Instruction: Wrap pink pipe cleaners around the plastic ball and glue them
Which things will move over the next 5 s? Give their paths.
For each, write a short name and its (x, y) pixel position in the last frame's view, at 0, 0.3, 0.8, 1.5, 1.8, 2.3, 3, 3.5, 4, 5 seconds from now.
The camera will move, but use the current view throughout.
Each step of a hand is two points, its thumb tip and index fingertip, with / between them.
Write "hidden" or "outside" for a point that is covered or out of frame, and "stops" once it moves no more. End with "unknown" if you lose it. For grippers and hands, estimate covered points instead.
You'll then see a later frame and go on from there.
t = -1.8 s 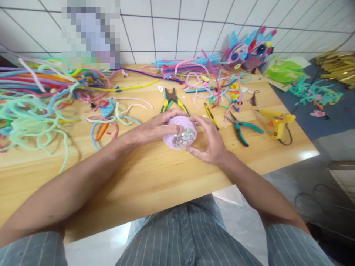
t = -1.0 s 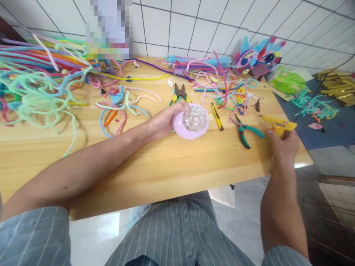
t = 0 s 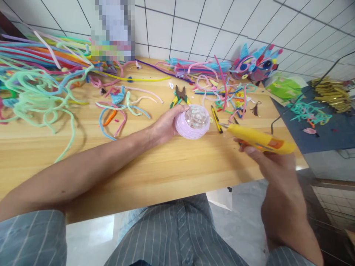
yellow hot glue gun: (260, 140) (237, 146) (232, 147) (229, 149) (228, 151) (228, 150) (230, 150) (231, 150) (230, 150) (233, 148)
right hand: (241, 146)/(243, 142) (226, 153)/(225, 142) (222, 153)/(221, 142) (220, 154)/(220, 145) (220, 155)/(219, 145) (221, 154)/(220, 145) (222, 154)/(220, 148) (221, 154)/(219, 148) (221, 154)/(219, 149) (221, 154)/(218, 151)

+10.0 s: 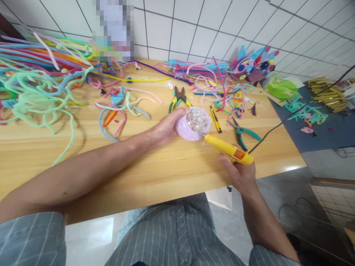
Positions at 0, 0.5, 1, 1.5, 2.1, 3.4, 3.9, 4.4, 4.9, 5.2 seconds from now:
plastic ball wrapped in pink pipe cleaners: (193, 124) (193, 124) (193, 125) (195, 127) (196, 129) stops
yellow hot glue gun: (229, 149) (228, 149) (282, 128) (280, 132) stops
left hand: (190, 110)/(197, 114) (190, 110)/(197, 114) (193, 117)/(193, 110) (198, 126)/(195, 115) (198, 130)/(197, 115) (200, 135)/(203, 116) (200, 142)/(202, 114) (197, 143)/(199, 111) (192, 125)/(191, 110) (193, 125)/(193, 114)
right hand: (218, 155)/(219, 151) (218, 155)/(218, 151) (269, 132)/(267, 131) (277, 136)/(283, 135) (214, 128)/(214, 117) (211, 120)/(208, 113) (217, 115)/(218, 113) (216, 115)/(214, 113) (223, 118)/(213, 114) (211, 119)/(208, 116)

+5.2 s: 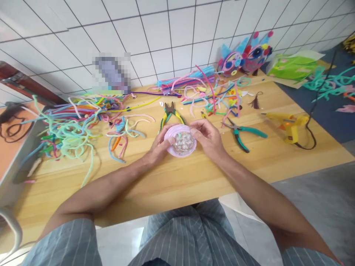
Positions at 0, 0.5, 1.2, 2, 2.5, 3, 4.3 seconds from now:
yellow hot glue gun: (288, 123) (288, 123) (288, 123) (288, 123) (288, 123) (284, 118) (212, 128)
left hand: (173, 139)/(177, 127) (174, 132)/(183, 129) (175, 131)/(184, 129) (174, 130)/(185, 130) (176, 138)/(174, 125) (185, 148)/(182, 128) (180, 140)/(173, 123)
right hand: (189, 129)/(190, 127) (191, 132)/(187, 132) (192, 135)/(183, 128) (191, 134)/(185, 130) (231, 128)/(227, 125) (275, 127)/(284, 123) (205, 137)/(212, 137)

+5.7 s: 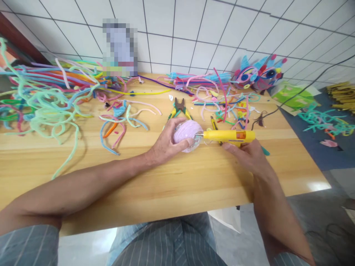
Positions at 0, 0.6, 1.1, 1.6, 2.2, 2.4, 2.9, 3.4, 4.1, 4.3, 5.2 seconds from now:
yellow hot glue gun: (229, 137) (227, 138) (227, 138) (228, 138) (273, 129) (295, 140) (293, 146) stops
left hand: (192, 141)/(186, 121) (191, 141)/(186, 121) (191, 140)/(186, 121) (191, 140)/(186, 121) (192, 141)/(185, 121) (192, 143)/(186, 123) (193, 144)/(189, 123) (194, 146)/(192, 125) stops
right hand: (218, 145)/(222, 141) (219, 145)/(220, 142) (220, 144)/(219, 141) (220, 144)/(222, 142) (262, 136)/(259, 138) (283, 142)/(284, 145) (269, 153)/(272, 152) (201, 143)/(197, 142) (203, 142)/(199, 144) (202, 141)/(199, 144) (204, 146)/(200, 143)

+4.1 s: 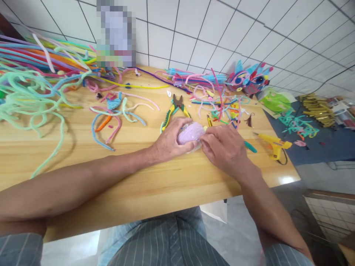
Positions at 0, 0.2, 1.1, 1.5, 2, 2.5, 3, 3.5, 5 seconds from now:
right hand: (203, 139)/(199, 141) (203, 138)/(200, 141) (204, 143)/(201, 139) (203, 147)/(198, 142) (202, 147)/(198, 141) (212, 141)/(217, 140) (235, 125)/(229, 134) (232, 126)/(228, 131) (240, 131)/(241, 133)

